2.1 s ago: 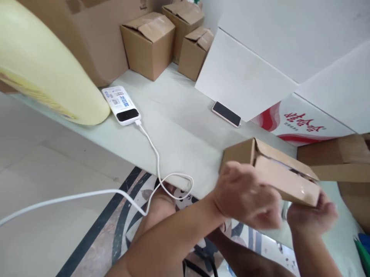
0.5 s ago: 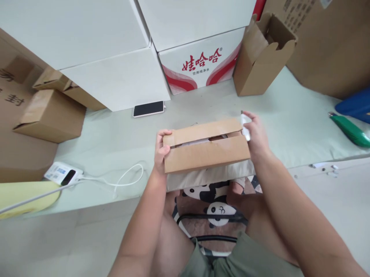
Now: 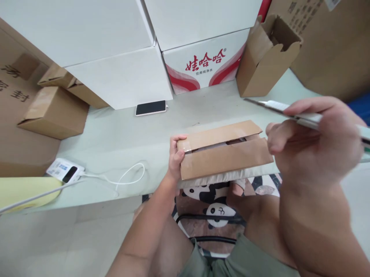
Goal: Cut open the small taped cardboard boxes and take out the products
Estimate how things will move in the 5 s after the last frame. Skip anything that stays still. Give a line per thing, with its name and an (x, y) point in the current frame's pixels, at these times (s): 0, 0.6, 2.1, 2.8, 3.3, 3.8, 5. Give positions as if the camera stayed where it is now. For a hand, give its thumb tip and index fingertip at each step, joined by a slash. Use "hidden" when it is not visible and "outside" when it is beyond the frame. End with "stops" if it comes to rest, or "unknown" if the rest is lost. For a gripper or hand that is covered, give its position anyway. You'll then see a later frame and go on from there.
small brown cardboard box: (223, 152) (224, 151) (217, 163) (235, 165) (231, 156) (222, 158) (219, 162)
white utility knife: (306, 119) (259, 165) (276, 165) (270, 177) (263, 170) (262, 170) (287, 158)
white Super Meal product box: hidden hidden (216, 149) (228, 147) (221, 147) (219, 147) (200, 151)
left hand: (183, 151)/(183, 141) (186, 154)/(189, 145) (185, 148)/(188, 140) (188, 143)/(181, 152) (193, 163)/(211, 156) (189, 165)/(200, 157) (165, 182)/(162, 191)
right hand: (315, 102)/(283, 117) (215, 160)/(216, 167) (243, 143)/(240, 135) (253, 161)/(252, 160) (244, 157)/(245, 155) (244, 157)/(244, 155) (264, 143)/(264, 140)

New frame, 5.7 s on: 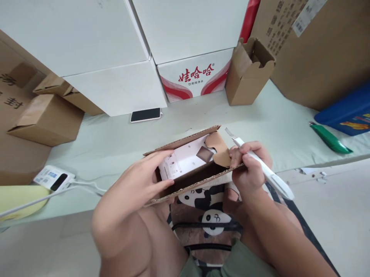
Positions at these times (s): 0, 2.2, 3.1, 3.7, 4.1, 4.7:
small brown cardboard box: (191, 166) hidden (183, 157) stops
white utility knife: (261, 166) hidden hidden (225, 147) stops
white Super Meal product box: (186, 160) hidden (237, 218) hidden (158, 61) (273, 121)

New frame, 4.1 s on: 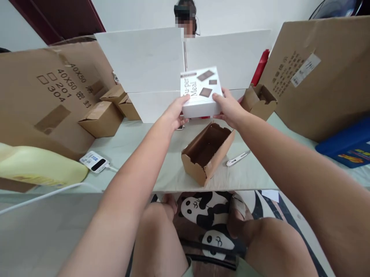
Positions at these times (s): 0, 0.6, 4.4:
white Super Meal product box: (201, 92) (279, 144) hidden
left hand: (191, 96)/(189, 101) (175, 146)/(175, 150) (183, 145)/(182, 151)
right hand: (211, 95)/(214, 87) (290, 151)/(289, 153) unknown

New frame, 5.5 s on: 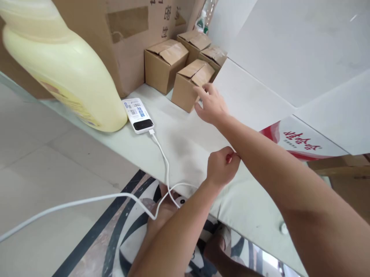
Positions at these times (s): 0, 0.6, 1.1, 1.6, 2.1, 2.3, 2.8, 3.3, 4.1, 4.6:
white utility knife: (284, 228) (284, 228) (284, 228) (284, 228) (284, 228) (286, 201) (310, 213) (345, 231) outside (367, 245)
small brown cardboard box: (192, 85) (194, 90) (247, 164) (302, 189) (339, 213) (353, 224) (366, 229) (368, 231) outside outside
left hand: (234, 157)/(230, 163) (212, 145)/(210, 155) (209, 134)/(208, 128) (256, 161)/(250, 153) (273, 178)/(271, 160) (276, 186)/(272, 167) (278, 190)/(269, 171) (278, 191)/(270, 173) (282, 193)/(270, 173) (282, 195)/(267, 177)
right hand: (196, 104)/(193, 90) (199, 106)/(201, 95) (280, 196)/(273, 186) (290, 206)/(278, 188) (289, 209)/(287, 201) (286, 210)/(281, 201) unknown

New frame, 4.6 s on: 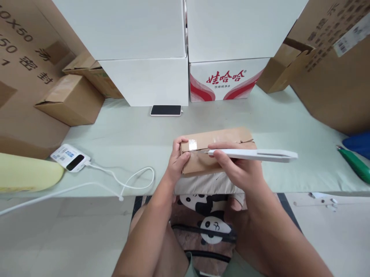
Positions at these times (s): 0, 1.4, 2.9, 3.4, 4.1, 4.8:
white utility knife: (250, 155) (235, 167) hidden hidden hidden hidden
small brown cardboard box: (217, 150) (218, 150) (218, 157) (217, 159) (218, 174) (209, 175)
yellow WATER product box: hidden hidden (215, 151) (221, 158) (217, 171) (226, 162)
left hand: (189, 153)/(185, 142) (187, 155)/(184, 141) (171, 146)/(183, 152) (164, 144)/(174, 153) (180, 178)/(180, 165) (185, 178)/(179, 173)
right hand: (211, 151)/(206, 151) (207, 153)/(202, 155) (254, 154)/(232, 149) (271, 164)/(253, 167) (262, 177)/(248, 176) (236, 163)/(235, 155)

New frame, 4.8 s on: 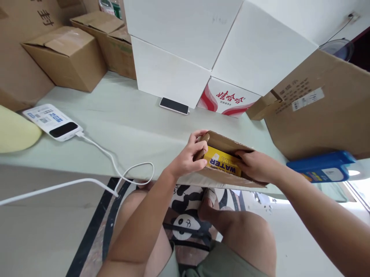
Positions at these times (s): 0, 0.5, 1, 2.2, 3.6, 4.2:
yellow WATER product box: (221, 162) (218, 161) (219, 158) (223, 159) (217, 151) (219, 144)
left hand: (206, 162)/(200, 158) (210, 164)/(204, 161) (217, 171)/(208, 157) (211, 166)/(203, 154) (211, 170)/(200, 155) (215, 177)/(208, 156)
right hand: (234, 161)/(231, 157) (230, 168)/(229, 160) (223, 164)/(224, 157) (239, 158)/(238, 159) (228, 161)/(212, 160) (211, 152)/(223, 147)

